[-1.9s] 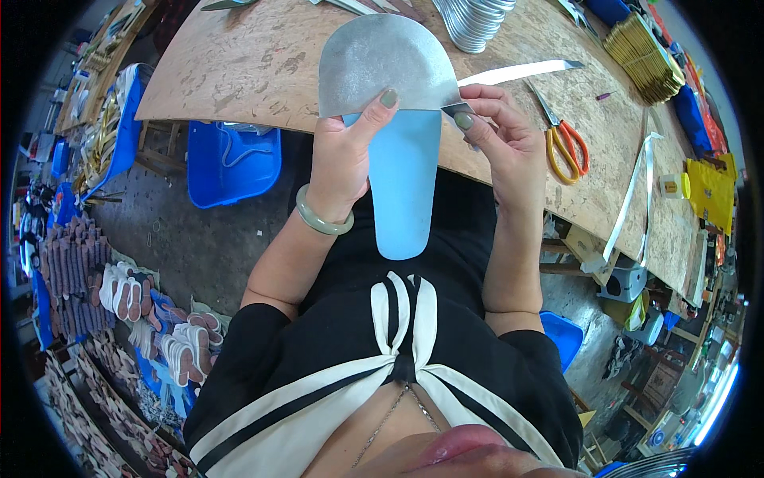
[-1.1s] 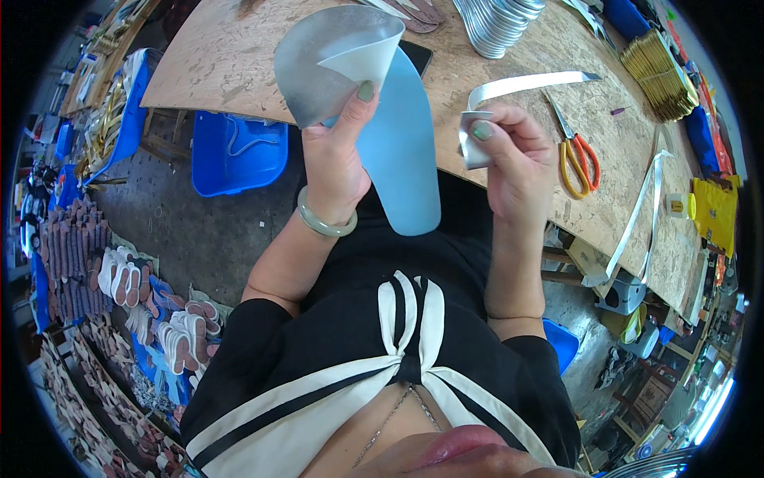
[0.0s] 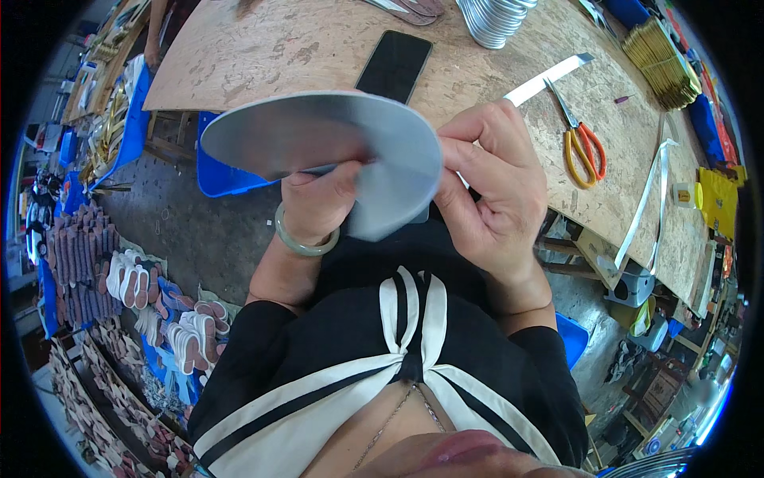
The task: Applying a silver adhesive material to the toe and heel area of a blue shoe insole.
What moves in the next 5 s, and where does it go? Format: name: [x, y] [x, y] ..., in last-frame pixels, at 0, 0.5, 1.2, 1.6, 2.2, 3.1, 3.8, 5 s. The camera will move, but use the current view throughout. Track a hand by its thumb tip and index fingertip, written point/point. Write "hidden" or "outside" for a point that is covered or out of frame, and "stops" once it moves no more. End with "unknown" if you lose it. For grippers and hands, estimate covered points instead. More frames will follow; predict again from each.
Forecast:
blue insole with silver toe cover: [358, 158] [393, 133] [343, 119] [326, 121] [381, 112] [279, 93] [274, 110] [459, 122]
short silver strip: [525, 91] [524, 95] [505, 111] [497, 120] [526, 103] [506, 120] [509, 122] [554, 122]
left hand: [381, 175]/[381, 129] [407, 153]/[411, 112] [298, 120]/[403, 81] [274, 118]/[375, 75] [376, 94]/[412, 78] [303, 103]/[351, 44] [343, 110]/[356, 87] [473, 153]/[467, 132]
right hand: [422, 168]/[426, 151] [433, 118]/[426, 112] [427, 133]/[414, 123] [416, 148]/[403, 141] [413, 113]/[415, 113] [427, 148]/[421, 135] [432, 155]/[425, 142] [566, 71]/[563, 43]

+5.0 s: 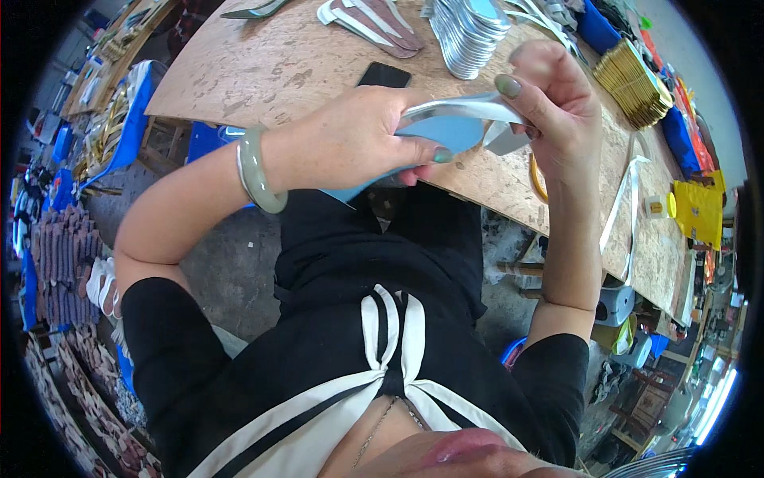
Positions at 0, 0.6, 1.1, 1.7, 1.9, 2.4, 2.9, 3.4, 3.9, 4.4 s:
blue insole with silver toe cover: [424, 134] [394, 149] [383, 144] [390, 134] [385, 126] [355, 131] [364, 133] [372, 113] [379, 97] [379, 101]
short silver strip: [501, 125] [440, 110] [480, 137] [490, 142] [491, 139] [418, 146] [418, 160] [459, 170] [461, 116] [469, 109]
scissors with orange and yellow handles: [537, 179] [537, 179] [537, 179] [537, 179] [537, 179] [537, 179] [537, 179] [537, 179] [537, 179] [544, 150]
left hand: [435, 158]/[431, 144] [398, 95]/[422, 91] [366, 84]/[396, 86] [395, 91]/[405, 80] [411, 135]/[411, 108] [369, 117]/[384, 104] [393, 140]/[404, 127] [393, 140]/[417, 116] [377, 137]/[401, 116] [390, 115]/[406, 102]
right hand: [509, 82]/[507, 60] [452, 108]/[447, 94] [404, 137]/[403, 124] [412, 145]/[407, 138] [410, 137]/[407, 132] [433, 159]/[434, 145] [424, 157]/[422, 150] [455, 116]/[441, 106] [562, 103]/[563, 88] [545, 180]/[552, 154]

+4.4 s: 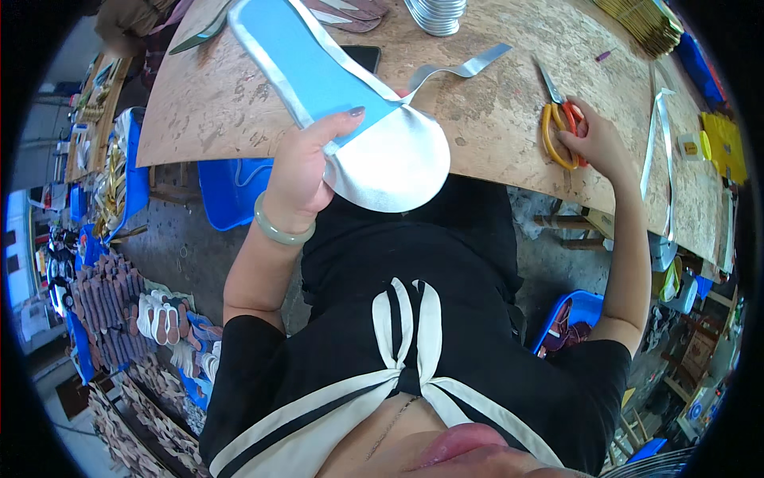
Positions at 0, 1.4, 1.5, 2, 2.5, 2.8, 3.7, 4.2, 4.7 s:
blue insole with silver toe cover: [340, 98] [341, 90] [343, 95] [366, 108] [362, 121] [363, 136] [386, 140] [396, 140] [381, 133]
scissors with orange and yellow handles: [559, 110] [527, 171] [564, 123] [573, 99] stops
left hand: [354, 114]/[375, 87] [375, 131]/[385, 119] [364, 124]/[376, 106] [384, 131]/[405, 114] [418, 160]/[413, 108] [430, 192]/[429, 131] [426, 198]/[428, 144] [431, 199]/[443, 145] [423, 175]/[429, 124]
right hand: [567, 135]/[570, 102] [512, 207]/[510, 160] [547, 145]/[554, 119] [484, 134]/[471, 134] [439, 209]/[431, 195] [476, 135]/[469, 129] [434, 162]/[438, 154] [430, 159]/[443, 176] [448, 174]/[440, 177]

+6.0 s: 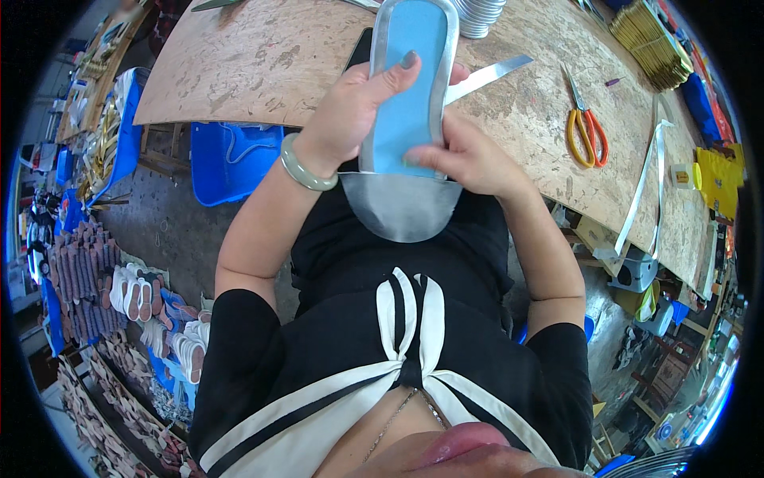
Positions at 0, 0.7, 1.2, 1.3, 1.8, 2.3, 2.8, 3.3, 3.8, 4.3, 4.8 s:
blue insole with silver toe cover: [406, 119] [411, 141] [432, 129] [424, 127] [580, 129] [396, 92] [376, 85] [419, 66] [420, 71] [445, 56] hidden
left hand: [416, 57]/[451, 68] [430, 35]/[466, 86] [420, 53]/[475, 122] [410, 51]/[464, 109] [380, 216]/[405, 54] [377, 74]/[420, 62] [340, 42]/[385, 29] [385, 96]/[453, 92] [407, 121]/[431, 122] [329, 92]/[385, 68] [338, 92]/[344, 72]
right hand: [414, 136]/[408, 129] [456, 43]/[410, 43] [482, 49]/[436, 16] [451, 95]/[421, 39] [524, 177]/[531, 130] [470, 101]/[455, 108] [411, 151]/[397, 183] [452, 139]/[421, 153] [447, 118]/[435, 134] [457, 133]/[445, 75] outside

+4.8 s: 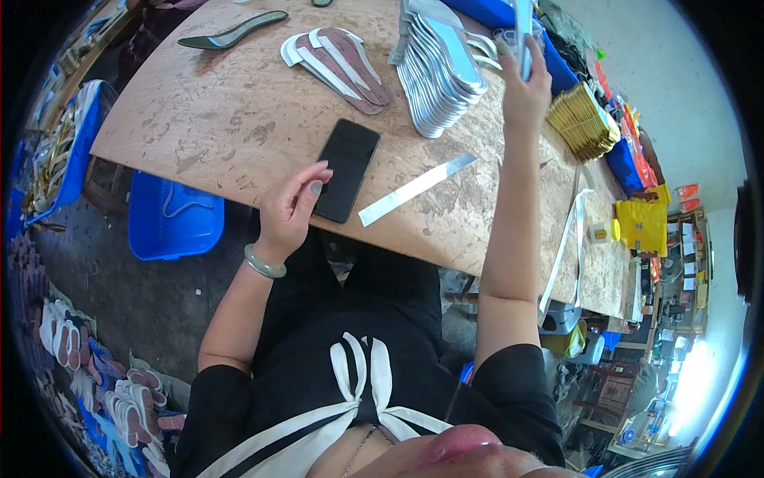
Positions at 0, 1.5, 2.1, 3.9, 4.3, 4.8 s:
long silver strip: [580, 196] [580, 196] [580, 196] [310, 248] [282, 299] [351, 312]
left hand: [313, 182]/[321, 163] outside/[468, 427] [400, 347]/[408, 326] [249, 262]/[247, 257] [146, 318]/[142, 313] [180, 247]/[179, 237]
right hand: [498, 51]/[526, 42] [532, 225]/[535, 213] [558, 290]/[558, 293] [440, 290]/[419, 294] [499, 166]/[482, 155] [567, 333]/[571, 326]

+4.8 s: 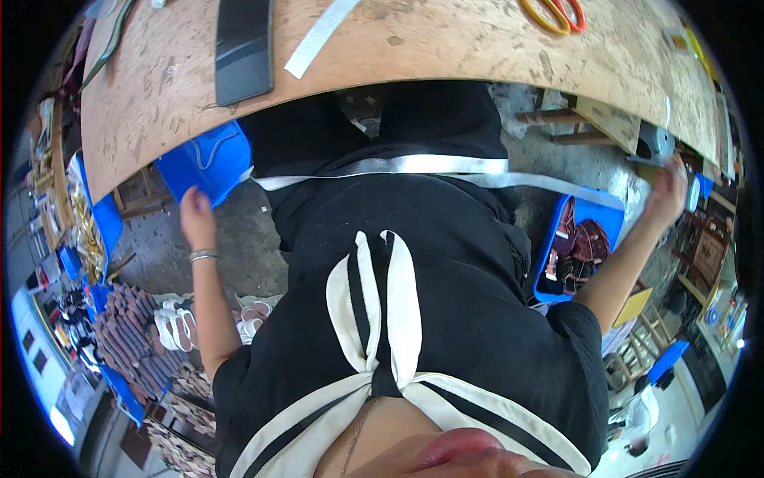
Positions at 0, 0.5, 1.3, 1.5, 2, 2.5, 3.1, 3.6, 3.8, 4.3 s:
long silver strip: [400, 165] [421, 151] [403, 146] [453, 143] [420, 139] [406, 118] [435, 119] [539, 128] [482, 156] [367, 149]
clear backing film strip: [561, 186] [547, 176] [526, 161] [538, 120] [562, 178] hidden hidden hidden hidden hidden
left hand: [198, 199]/[193, 191] [386, 151]/[387, 145] [311, 162]/[312, 147] [432, 156]/[434, 131] [364, 142]/[362, 138] [366, 144]/[368, 140] [401, 147]/[408, 140] [323, 174]/[323, 174] [258, 188]/[261, 190] [268, 218]/[275, 208]
right hand: [668, 172]/[672, 163] [477, 166]/[474, 160] [580, 143]/[580, 137] [513, 148]/[507, 125] [566, 166]/[566, 158] [510, 86]/[508, 68] [486, 139]/[475, 95] [725, 165]/[727, 155] [726, 181]/[726, 168] [536, 28]/outside

